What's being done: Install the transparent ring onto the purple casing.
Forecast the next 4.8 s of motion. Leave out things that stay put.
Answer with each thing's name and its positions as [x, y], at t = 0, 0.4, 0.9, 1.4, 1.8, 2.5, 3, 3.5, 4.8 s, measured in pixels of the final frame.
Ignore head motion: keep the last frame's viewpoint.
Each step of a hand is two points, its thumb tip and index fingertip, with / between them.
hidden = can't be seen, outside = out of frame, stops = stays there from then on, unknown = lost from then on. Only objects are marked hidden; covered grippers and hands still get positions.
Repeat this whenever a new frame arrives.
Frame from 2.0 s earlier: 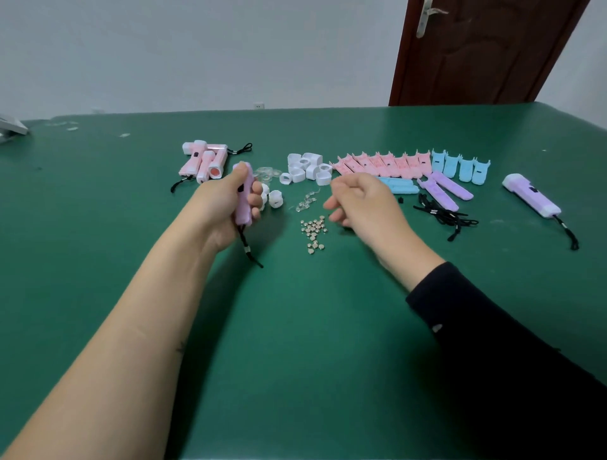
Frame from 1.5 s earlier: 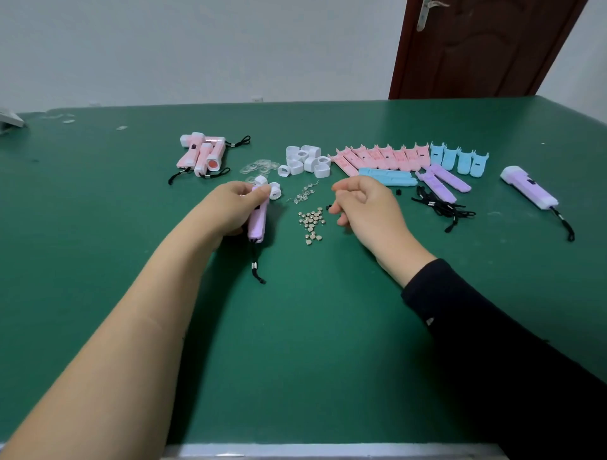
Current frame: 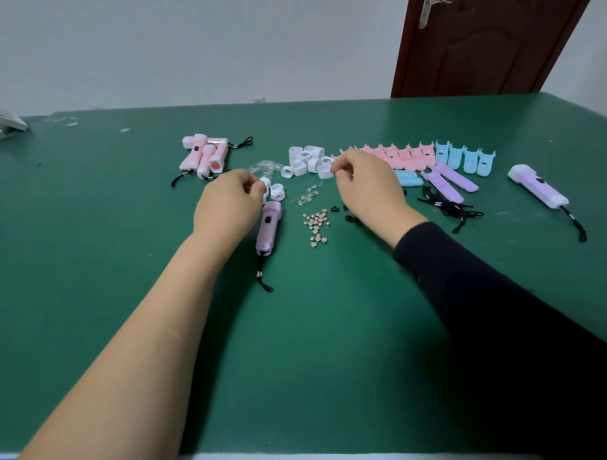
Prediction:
white flashlight head cap: [324, 171] [323, 169] [233, 157] [225, 165] [237, 164] [309, 176] [319, 177] [324, 176] [325, 182]
transparent ring lens: hidden hidden hidden hidden [264, 139] [292, 158] [320, 177] [325, 176] [325, 181]
left hand: [256, 179]/[258, 189] [255, 179]/[259, 186] [224, 149]/[236, 148] [218, 162]/[230, 160] [232, 162]/[243, 155] [304, 171]/[319, 159] [317, 178]/[328, 162] [312, 176]/[326, 162] [326, 188]/[335, 179]
right hand: [346, 168]/[331, 167] [339, 164]/[336, 164] [231, 159]/[238, 143] [270, 166]/[265, 164] [272, 130]/[268, 138] [336, 158]/[334, 162] [330, 165]/[328, 163] [333, 164]/[330, 163] [324, 173]/[331, 177]

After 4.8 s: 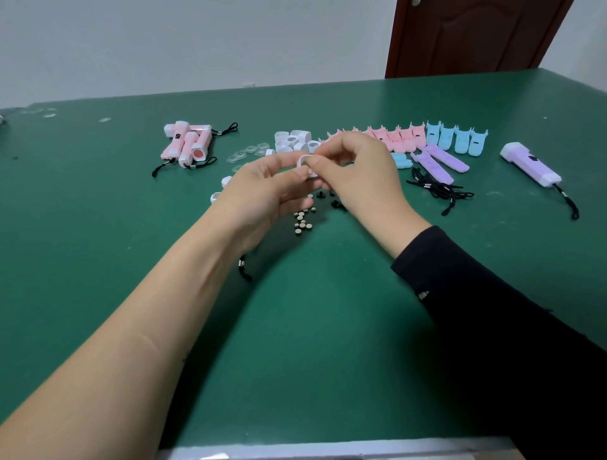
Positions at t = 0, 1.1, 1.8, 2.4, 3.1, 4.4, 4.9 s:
purple flashlight casing: [249, 221] [249, 221] [249, 221] [254, 213] [279, 175] [296, 173] [296, 169]
white flashlight head cap: [306, 165] [295, 168] [292, 167] [314, 159] [326, 160] [324, 152] [326, 147]
transparent ring lens: [306, 164] [295, 165] [291, 167] [315, 160] hidden hidden hidden
black wrist strap: [243, 267] [243, 267] [243, 267] [242, 263] [236, 241] [261, 233] [259, 231]
left hand: [308, 172]/[318, 162] [300, 177]/[312, 162] [289, 156]/[306, 147] [276, 222]/[233, 220] [291, 176]/[289, 192] [297, 178]/[305, 184] [295, 174]/[306, 179]
right hand: [305, 156]/[313, 160] [304, 162]/[305, 165] [293, 158]/[289, 167] [314, 156]/[314, 165] [325, 156]/[327, 161] [323, 152]/[326, 147] [324, 148]/[321, 143]

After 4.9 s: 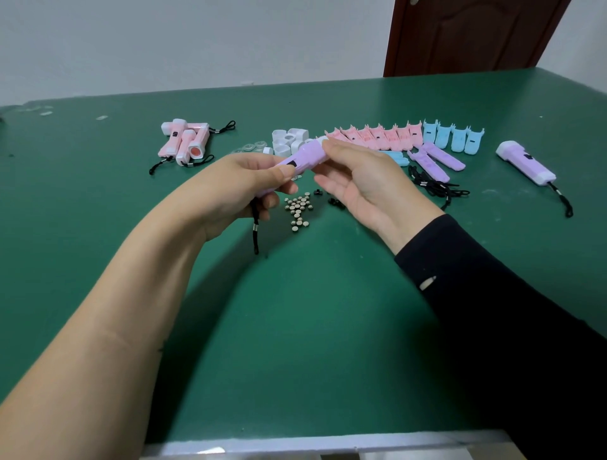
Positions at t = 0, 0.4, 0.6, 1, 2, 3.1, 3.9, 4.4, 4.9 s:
purple flashlight casing: [292, 166] [288, 167] [286, 168] [288, 165] [289, 159] [279, 156] [277, 162] stops
white flashlight head cap: [322, 145] [318, 144] [313, 143] [320, 141] [319, 133] [320, 139] [311, 149] [308, 155] [302, 153]
black wrist strap: [255, 228] [251, 228] [248, 228] [251, 226] [250, 223] [242, 218] [237, 229] [237, 234] [237, 238]
left hand: [291, 172]/[302, 176] [289, 172]/[299, 178] [287, 171]/[296, 179] [288, 170]/[296, 177] [285, 165]/[304, 159] [279, 165]/[296, 154] [298, 166]/[288, 169] [295, 170]/[287, 171] [298, 166]/[287, 177]
right hand: [320, 145]/[317, 141] [318, 143]/[316, 140] [314, 142]/[312, 136] [320, 141]/[319, 135] [320, 138]/[318, 124] [307, 152]/[307, 130] [298, 164]/[314, 142] [295, 171]/[312, 150] [302, 161]/[308, 159]

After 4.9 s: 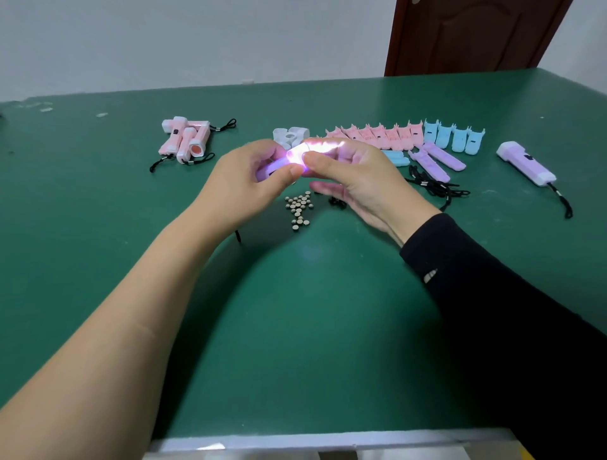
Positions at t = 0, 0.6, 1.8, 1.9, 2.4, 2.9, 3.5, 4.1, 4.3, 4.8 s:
purple flashlight casing: [279, 165] [304, 180] [312, 148] [312, 145] [316, 142] [327, 145] [285, 132] [232, 126] [234, 128] [228, 127]
white flashlight head cap: [303, 152] [321, 145] [333, 115] [332, 112] [340, 117] [354, 119] [278, 96] [206, 105] [207, 109] [200, 113]
black wrist strap: [238, 236] [293, 243] [286, 207] [286, 213] [282, 222] [289, 193] [310, 193] [277, 156] [283, 156] [277, 163]
left hand: [299, 165]/[289, 176] [314, 157]/[327, 170] [300, 154]/[321, 172] [301, 156]/[311, 171] [299, 151]/[302, 176] [312, 158]/[316, 179] [301, 164]/[304, 162] [264, 137]/[260, 143] [267, 138]/[261, 143] [261, 133]/[256, 140]
right hand: [304, 160]/[309, 158] [324, 136]/[317, 151] [317, 142]/[301, 143] [318, 143]/[304, 142] [303, 147]/[295, 155] [310, 146]/[306, 158] [308, 133]/[291, 146] [284, 169]/[287, 168] [289, 171]/[297, 158] [308, 170]/[298, 150]

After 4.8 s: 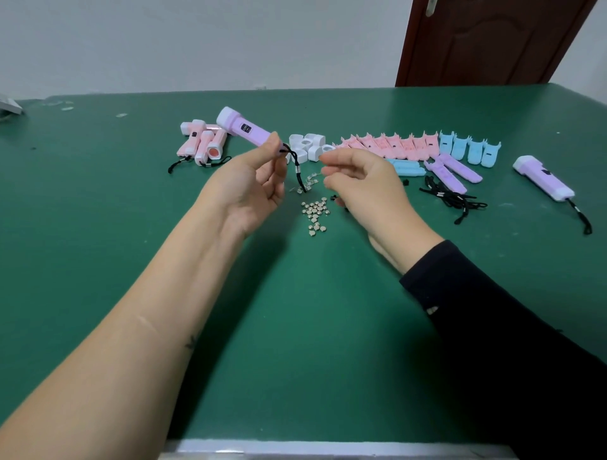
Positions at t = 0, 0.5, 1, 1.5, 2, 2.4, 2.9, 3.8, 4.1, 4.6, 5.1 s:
purple flashlight casing: [252, 132] [275, 138] [240, 138] [196, 144] [264, 135] [264, 138] [291, 158] [293, 185] [295, 183] [297, 183] [291, 184]
white flashlight head cap: [227, 118] [254, 124] [219, 127] [176, 141] [250, 126] [243, 125] [255, 153] hidden hidden hidden hidden
black wrist strap: [298, 169] [311, 182] [281, 175] [230, 170] [294, 168] [300, 175] [331, 181] [311, 184] [312, 182] [313, 178] [326, 179]
left hand: [284, 139]/[279, 146] [303, 147]/[301, 157] [266, 141]/[265, 145] [220, 142]/[225, 140] [276, 136]/[282, 146] [291, 140]/[294, 154] [318, 168]/[305, 186] [312, 191]/[302, 185] [313, 195]/[304, 184] [313, 193]/[304, 184] [308, 191]/[310, 178]
right hand: [328, 177]/[320, 157] [315, 162]/[309, 178] [319, 174]/[312, 179] [280, 176]/[274, 169] [296, 132]/[289, 147] [292, 143]/[293, 155] [322, 158]/[317, 162] [315, 178]/[311, 178] [317, 177]/[312, 179] [319, 171]/[313, 173] [327, 178]/[321, 176]

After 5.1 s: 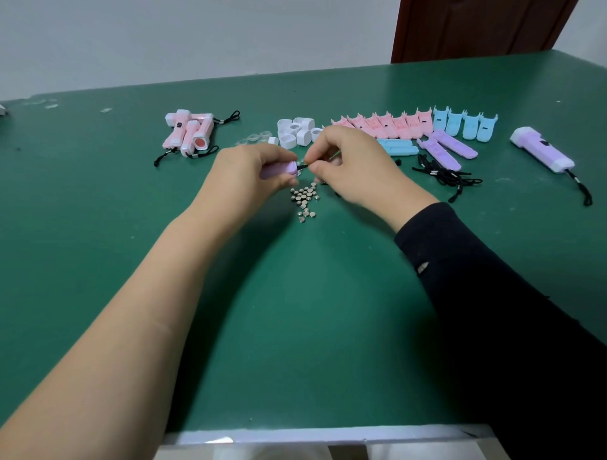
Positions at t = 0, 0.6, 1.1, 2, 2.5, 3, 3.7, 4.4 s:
purple flashlight casing: [277, 170] [284, 167] [286, 167] [284, 161] [289, 168] [287, 175] [288, 176] [279, 167]
white flashlight head cap: hidden hidden hidden hidden [267, 209] [267, 211] [268, 205] [261, 197]
black wrist strap: [313, 163] hidden hidden [330, 165] [311, 147] [325, 136] [324, 125] [311, 132]
left hand: [295, 177]/[296, 163] [300, 168]/[310, 155] [306, 170]/[312, 146] [310, 169]/[303, 152] [312, 163]/[306, 156] [313, 164]/[311, 155] [322, 158]/[322, 146] [305, 150]/[307, 141]
right hand: [314, 162]/[307, 159] [298, 159]/[313, 178] [297, 161]/[311, 173] [309, 156]/[314, 156] [316, 134]/[312, 143] [308, 142]/[309, 141] [329, 120]/[331, 123] [317, 131]/[315, 132]

